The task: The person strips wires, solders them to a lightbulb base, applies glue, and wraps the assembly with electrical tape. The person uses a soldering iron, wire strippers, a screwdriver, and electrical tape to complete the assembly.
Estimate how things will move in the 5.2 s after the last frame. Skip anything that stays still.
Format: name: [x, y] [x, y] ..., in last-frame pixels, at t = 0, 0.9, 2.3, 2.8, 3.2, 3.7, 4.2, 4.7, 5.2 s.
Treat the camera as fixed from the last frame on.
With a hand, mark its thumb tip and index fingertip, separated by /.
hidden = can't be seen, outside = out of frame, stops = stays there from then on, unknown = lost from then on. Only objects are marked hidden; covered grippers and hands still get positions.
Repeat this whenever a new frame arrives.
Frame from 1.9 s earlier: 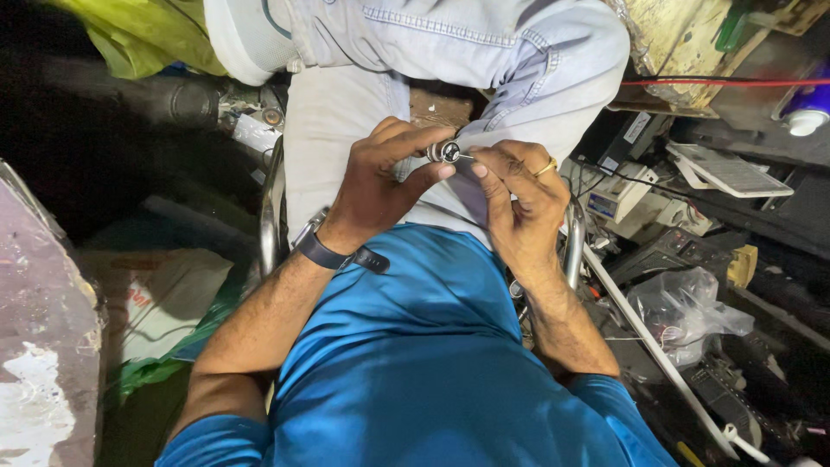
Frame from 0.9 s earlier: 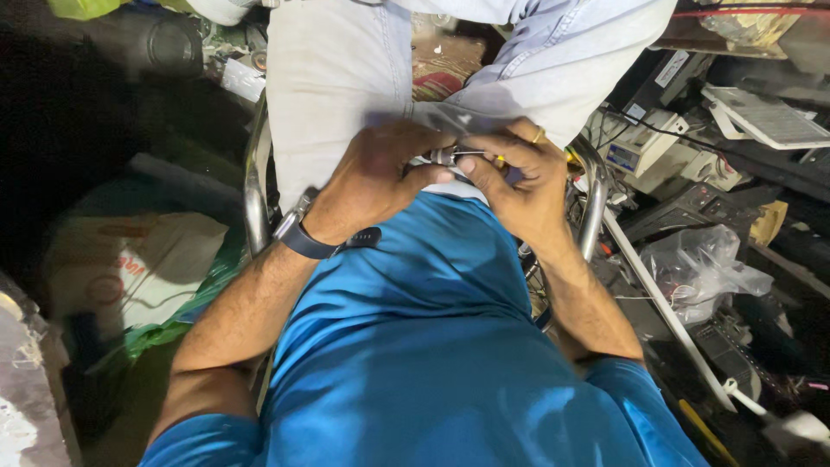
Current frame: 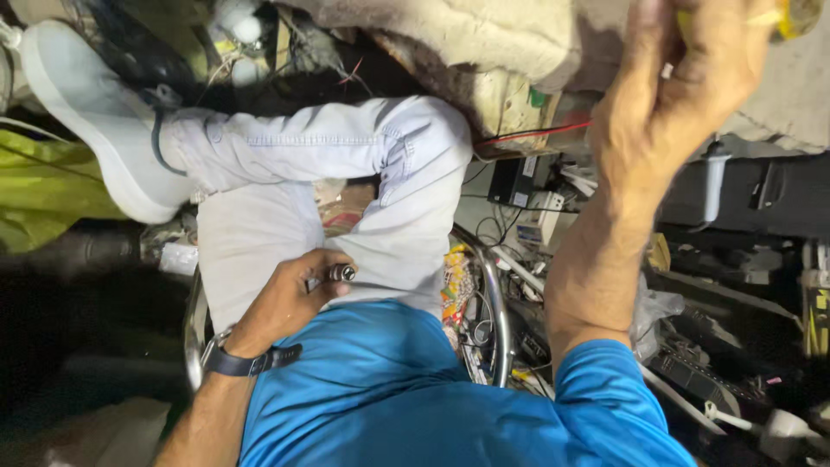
metal bulb base cap: [342, 272] [363, 279] [365, 291] [363, 294] [362, 292] [361, 291] [360, 292] [361, 289] [361, 284]
left hand: [353, 286]/[357, 259] [364, 298]/[369, 265] [359, 306]/[362, 286] [351, 305]/[361, 283] [349, 302]/[359, 284] [352, 302]/[362, 283] [345, 305]/[360, 283] [346, 304]/[356, 285] [360, 297]/[366, 274]
right hand: [659, 5]/[657, 4] [382, 282]/[379, 274] [381, 288]/[374, 284] [378, 286]/[375, 285] [376, 285]/[374, 285] [377, 288]/[372, 286] [374, 287]/[370, 286] [375, 285]/[372, 285] [384, 296]/[386, 278]

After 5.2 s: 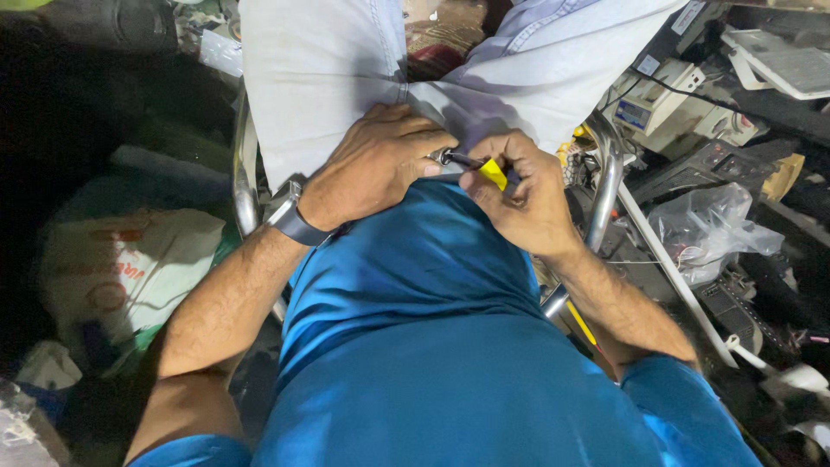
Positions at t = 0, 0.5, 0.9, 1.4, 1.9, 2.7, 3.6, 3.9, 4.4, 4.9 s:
metal bulb base cap: [442, 156] [444, 161] [443, 168] [431, 145] [436, 139] [427, 34] [456, 62] [452, 55] [461, 71] [470, 73]
yellow capacitor with wire leads: [493, 173] [483, 161] [466, 155] [594, 141] [509, 159] [506, 126] [497, 108] [472, 101] [474, 98] [491, 90]
left hand: [438, 172]/[452, 144] [438, 174]/[453, 146] [436, 178]/[452, 158] [429, 163]/[449, 133] [432, 161]/[448, 125] [392, 26]/[450, 37] [425, 42]/[472, 71] [422, 36]/[491, 54] [441, 81]/[488, 55] [459, 90]/[495, 57]
right hand: [467, 177]/[476, 156] [456, 170]/[470, 144] [467, 176]/[463, 154] [565, 148]/[578, 128] [483, 166]/[486, 148] [490, 136]/[512, 108] [476, 118]/[500, 101] [464, 121]/[481, 95] [488, 87]/[492, 85] [480, 120]/[489, 77]

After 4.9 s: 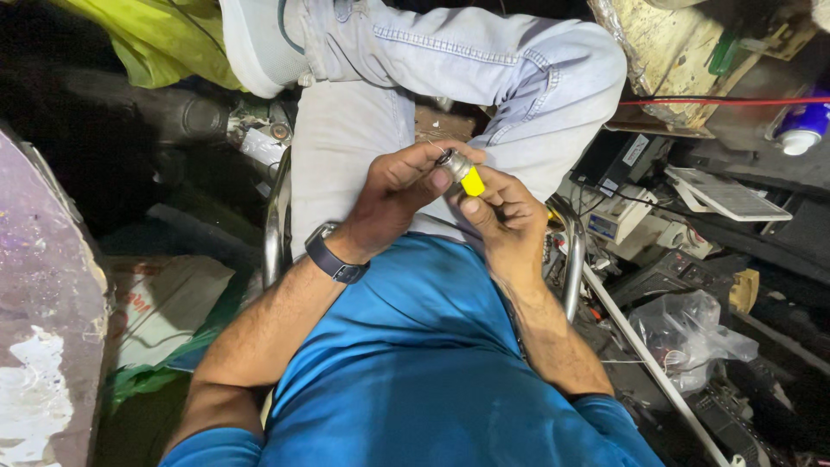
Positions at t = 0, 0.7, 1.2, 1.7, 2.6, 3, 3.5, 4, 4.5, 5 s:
metal bulb base cap: [455, 165] [451, 157] [459, 165] [437, 120] [467, 164] [465, 162] [461, 163] [461, 166] [466, 171] [465, 99]
yellow capacitor with wire leads: [472, 183] [459, 178] [474, 181] [486, 188] [545, 161] [535, 162] [533, 161] [530, 166] [579, 159] outside
left hand: [447, 174]/[472, 157] [442, 162]/[466, 144] [457, 179]/[472, 149] [447, 140]/[437, 94] [470, 180]/[481, 142] [470, 179]/[476, 140] [465, 177]/[470, 143] [457, 180]/[476, 147] [463, 191]/[485, 153] [474, 129]/[481, 66]
right hand: [464, 203]/[471, 174] [453, 188]/[461, 164] [457, 188]/[460, 169] [490, 193]/[480, 188] [550, 169]/[541, 152] [532, 173]/[536, 152] [515, 169]/[532, 150] [511, 176]/[533, 151] [557, 168]/[576, 144] [816, 7]/outside

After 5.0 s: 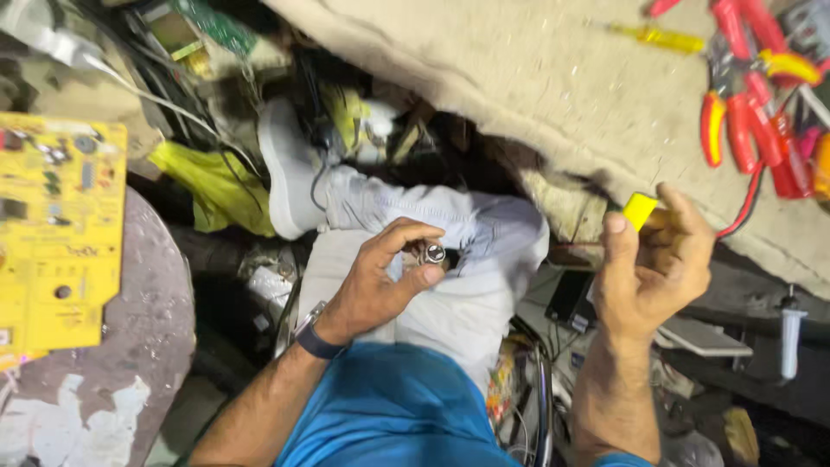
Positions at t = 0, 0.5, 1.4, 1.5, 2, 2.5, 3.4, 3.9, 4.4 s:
metal bulb base cap: [433, 253] outside hidden hidden hidden [403, 302] hidden hidden [344, 315]
yellow capacitor with wire leads: [638, 210] [636, 160] [631, 59] [631, 47] hidden hidden hidden hidden hidden
white light bulb with dark band and wires: hidden outside outside outside [559, 151] [466, 347] hidden hidden hidden
left hand: [439, 271]/[442, 235] [426, 8]/outside outside outside [593, 100]/[579, 77] [442, 312]/[437, 286] [397, 338]/[401, 322] [398, 340]/[394, 330] [362, 310]/[363, 303]
right hand: [615, 212]/[656, 192] [621, 16]/outside outside outside [566, 135]/outside [448, 322]/[445, 305] [416, 340]/[422, 328] [409, 339]/[411, 335] [430, 338]/[430, 336]

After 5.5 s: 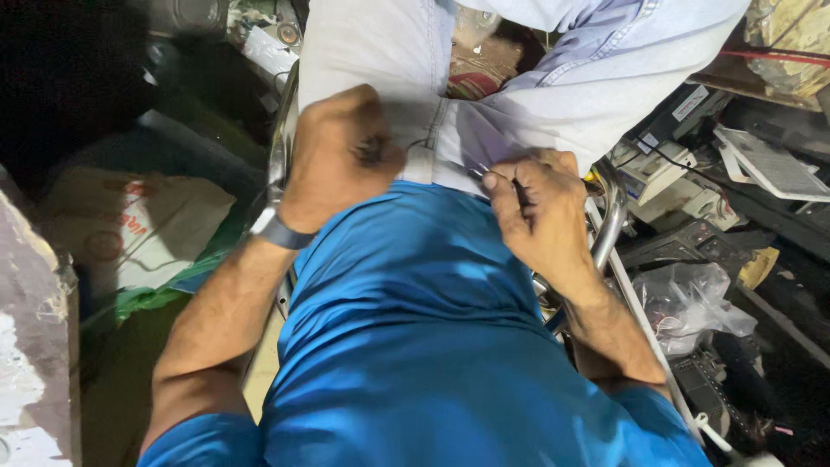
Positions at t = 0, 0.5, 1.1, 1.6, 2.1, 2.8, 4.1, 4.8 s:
metal bulb base cap: [370, 150] [423, 165] hidden hidden hidden hidden hidden hidden
white light bulb with dark band and wires: [516, 192] [516, 191] hidden hidden [504, 186] [495, 204] [504, 203] [520, 202]
left hand: [403, 146]/[392, 143] [459, 174]/[464, 160] [451, 184]/[458, 174] [457, 188]/[460, 171] [451, 168]/[448, 163] [438, 182]/[451, 168] [440, 176]/[438, 171] [442, 182]/[448, 168]
right hand: [488, 181]/[489, 182] [489, 181]/[496, 181] [489, 169]/[491, 177] [488, 171]/[491, 172] [474, 205]/[489, 159] [470, 218]/[475, 174] [475, 225]/[478, 180] [498, 211]/[495, 168]

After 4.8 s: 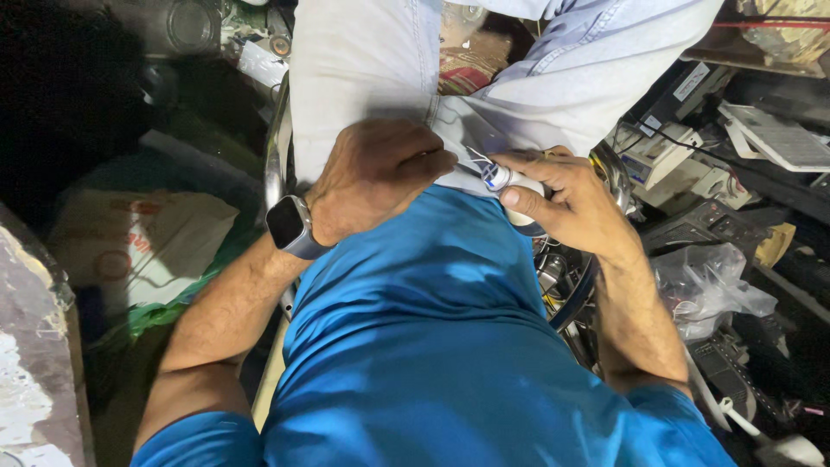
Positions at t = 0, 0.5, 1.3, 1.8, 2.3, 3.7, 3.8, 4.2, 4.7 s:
metal bulb base cap: hidden hidden [388, 120] [406, 124] [443, 90] [457, 100] [457, 98] [457, 101] [454, 109]
white light bulb with dark band and wires: [521, 191] [519, 190] [520, 192] [519, 197] [567, 213] [500, 190] [499, 188] [494, 189] [490, 190]
left hand: [441, 175]/[446, 160] [449, 168]/[446, 159] [401, 135]/[408, 92] [389, 132]/[430, 109] [424, 66]/[456, 86] [432, 92]/[463, 67] [432, 91]/[463, 67] [432, 91]/[465, 68] [431, 98]/[463, 71]
right hand: [500, 201]/[494, 158] [497, 207]/[493, 166] [497, 216]/[500, 162] [500, 224]/[519, 163] [537, 228]/[568, 186] [488, 214]/[503, 156] [487, 214]/[502, 157] [483, 217]/[500, 161] [484, 220]/[495, 164]

